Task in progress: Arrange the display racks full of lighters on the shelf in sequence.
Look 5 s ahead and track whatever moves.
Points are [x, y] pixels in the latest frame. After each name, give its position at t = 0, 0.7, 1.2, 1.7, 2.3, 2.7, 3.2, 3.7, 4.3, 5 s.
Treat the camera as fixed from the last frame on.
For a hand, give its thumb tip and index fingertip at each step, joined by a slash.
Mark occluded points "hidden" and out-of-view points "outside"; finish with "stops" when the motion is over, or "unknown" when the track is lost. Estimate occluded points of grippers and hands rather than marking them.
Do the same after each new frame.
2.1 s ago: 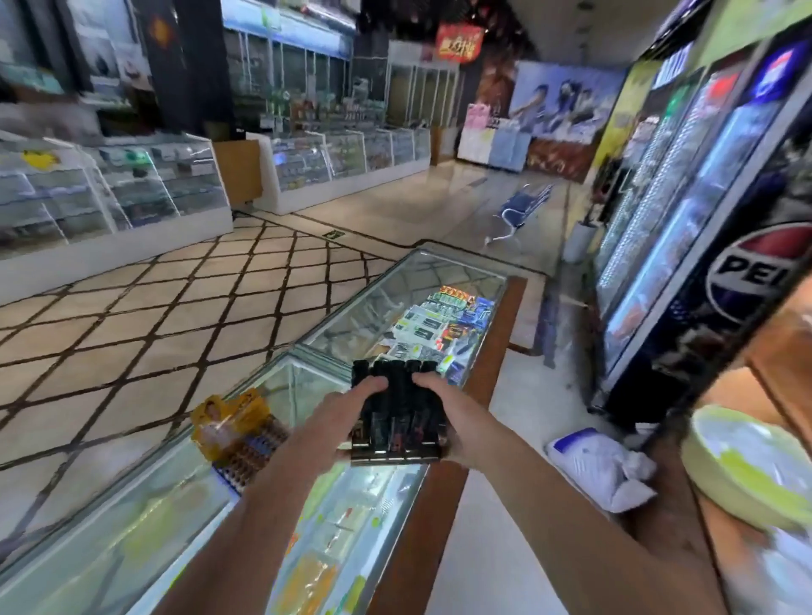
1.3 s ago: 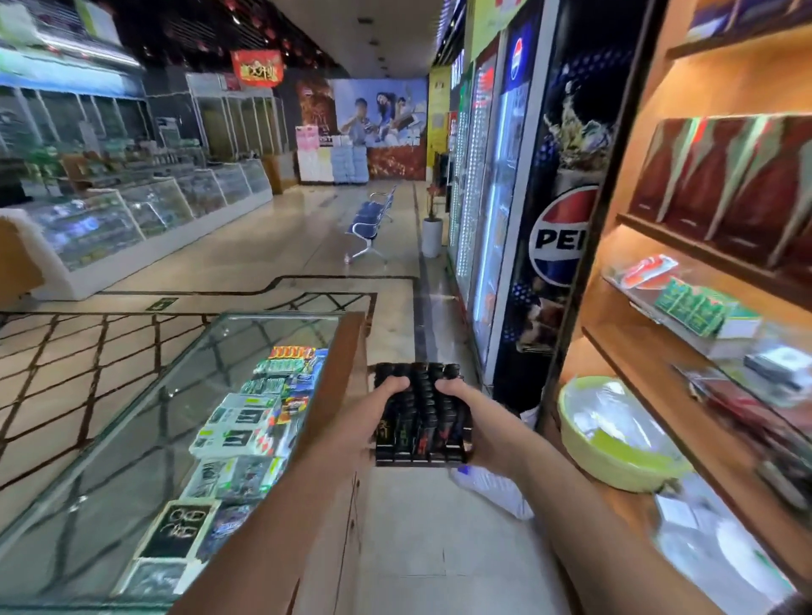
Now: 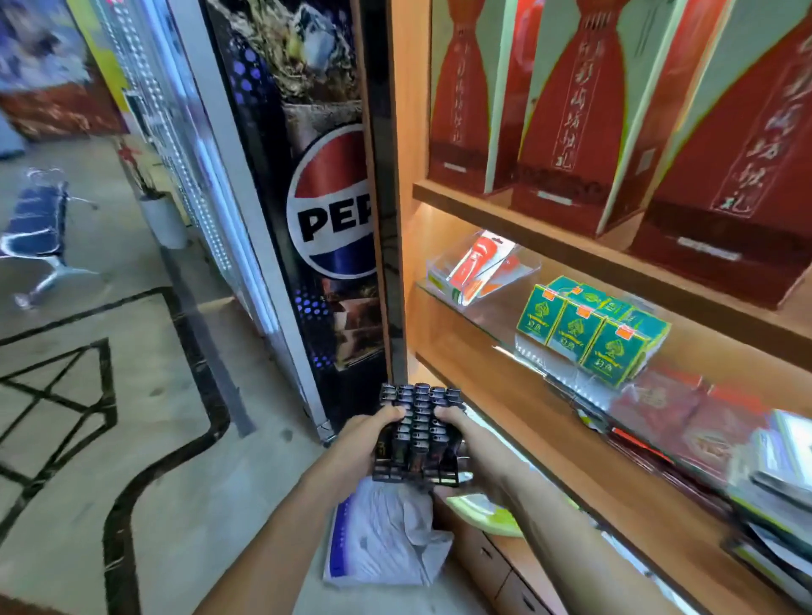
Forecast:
rack of black lighters: [420, 434] [446, 374] [440, 359] [448, 365] [445, 351] [441, 346] [450, 348] stops
left hand: [404, 413]/[413, 422] [437, 361]/[441, 368] [437, 340]/[430, 354] [413, 382]/[425, 364] [426, 362]/[422, 373] [426, 365]/[423, 369] [468, 412]/[473, 407] outside unknown
right hand: [436, 413]/[425, 436] [455, 362]/[449, 381] [446, 350]/[445, 373] [434, 405]/[460, 391] [443, 375]/[461, 372] [452, 373]/[459, 374] [500, 461]/[512, 465] outside unknown

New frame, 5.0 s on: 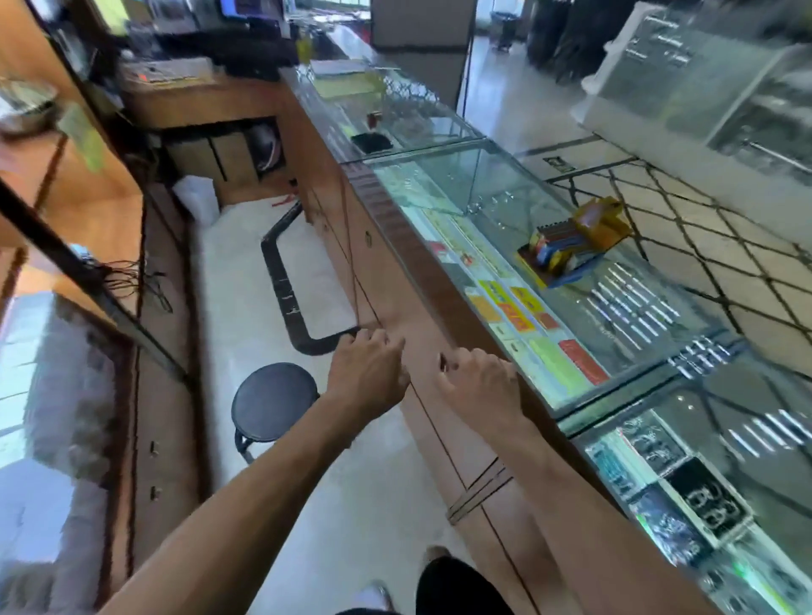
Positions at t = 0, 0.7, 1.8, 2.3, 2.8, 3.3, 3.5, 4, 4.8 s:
yellow display rack of colorful lighters: [571, 247] [571, 247] [579, 232] [606, 254] [670, 434] outside outside hidden hidden
left hand: [402, 367]/[394, 350] [492, 257]/[496, 248] [568, 227]/[561, 239] [597, 232]/[580, 250] [663, 398]/[657, 412] outside outside unknown
right hand: [443, 372]/[457, 373] [534, 274]/[552, 280] [580, 235]/[577, 242] [607, 249]/[609, 281] [673, 450]/[655, 460] outside outside unknown

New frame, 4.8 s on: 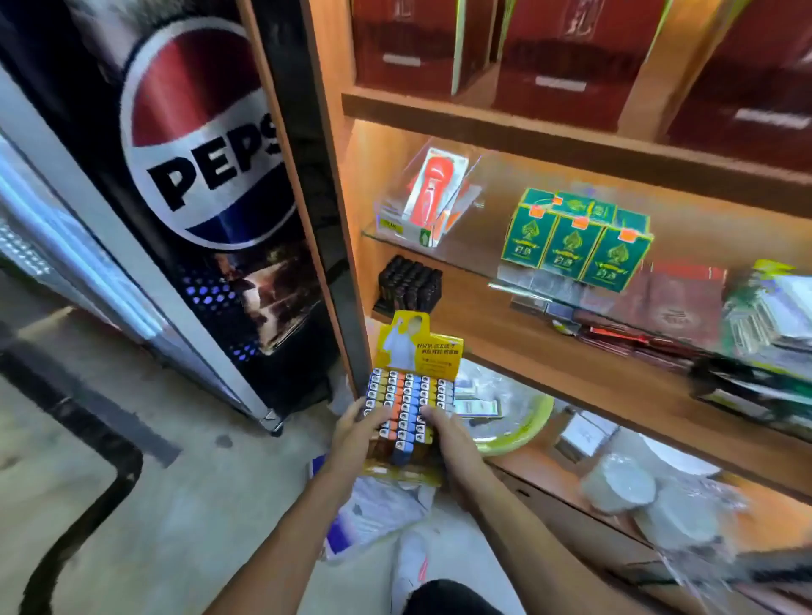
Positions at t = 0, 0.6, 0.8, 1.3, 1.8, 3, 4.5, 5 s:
yellow display rack of colorful lighters: [411, 399] [447, 312] [441, 305] [444, 299] [442, 304] [457, 278] [469, 308] hidden
left hand: [393, 414]/[390, 405] [436, 333]/[428, 335] [432, 325]/[415, 334] [436, 321]/[421, 329] [401, 372]/[422, 330] [423, 323]/[415, 324] [683, 606]/[694, 574] outside
right hand: [420, 413]/[411, 410] [456, 339]/[473, 358] [450, 334]/[471, 356] [455, 331]/[478, 347] [440, 395]/[477, 354] [461, 351]/[485, 347] outside outside

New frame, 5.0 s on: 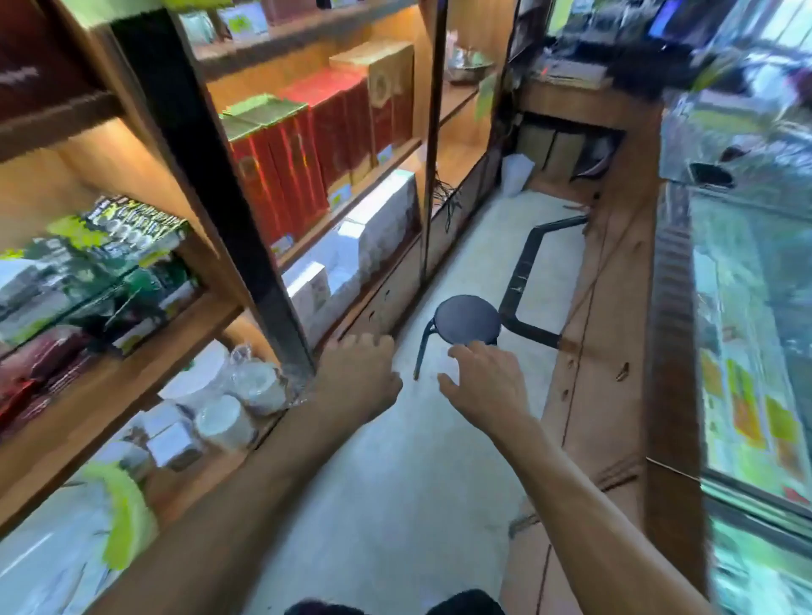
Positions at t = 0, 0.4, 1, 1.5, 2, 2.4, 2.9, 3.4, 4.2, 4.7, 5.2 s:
black grid rack with a few red lighters: [712, 174] [712, 174] [712, 174] [712, 174] [712, 174] [712, 174] [712, 173] [712, 170] [753, 215] [762, 336] [634, 474]
left hand: [397, 366]/[384, 351] [515, 311]/[506, 296] [608, 239]/[603, 234] [659, 202]/[654, 201] [692, 177]/[692, 174] [693, 152]/[689, 153] [708, 168]/[703, 164] [703, 165]/[705, 163] [742, 203]/[754, 203] [757, 311]/[770, 327] [648, 455]/[664, 485]
right hand: [439, 372]/[452, 355] [544, 321]/[555, 314] [641, 255]/[652, 256] [697, 217]/[709, 221] [719, 197]/[728, 200] [709, 168]/[729, 181] [712, 171]/[722, 185] [717, 175]/[724, 180] [749, 217]/[758, 224] [744, 340]/[752, 347] [607, 463]/[617, 481]

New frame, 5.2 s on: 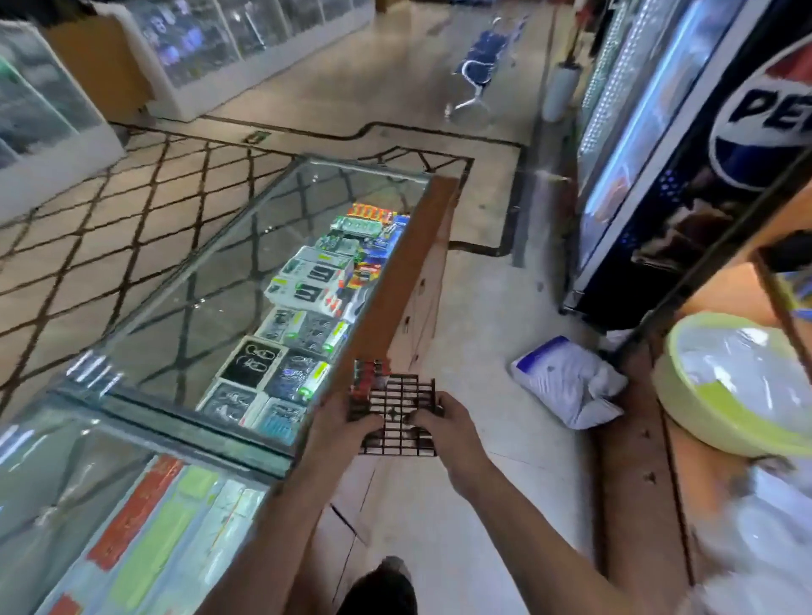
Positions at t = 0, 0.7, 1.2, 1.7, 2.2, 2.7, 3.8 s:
black grid rack with a few red lighters: [396, 413] [582, 303] [703, 295] [783, 324] [787, 335] [800, 337] outside
left hand: [384, 424]/[379, 401] [567, 300]/[570, 289] [687, 290]/[697, 283] [766, 314]/[777, 307] [778, 325]/[779, 319] [770, 320]/[775, 322] [787, 319]/[776, 331]
right hand: [415, 422]/[410, 408] [592, 317]/[593, 310] [704, 311]/[711, 300] [782, 337]/[792, 336] [779, 347]/[783, 346] [798, 339]/[792, 351] outside

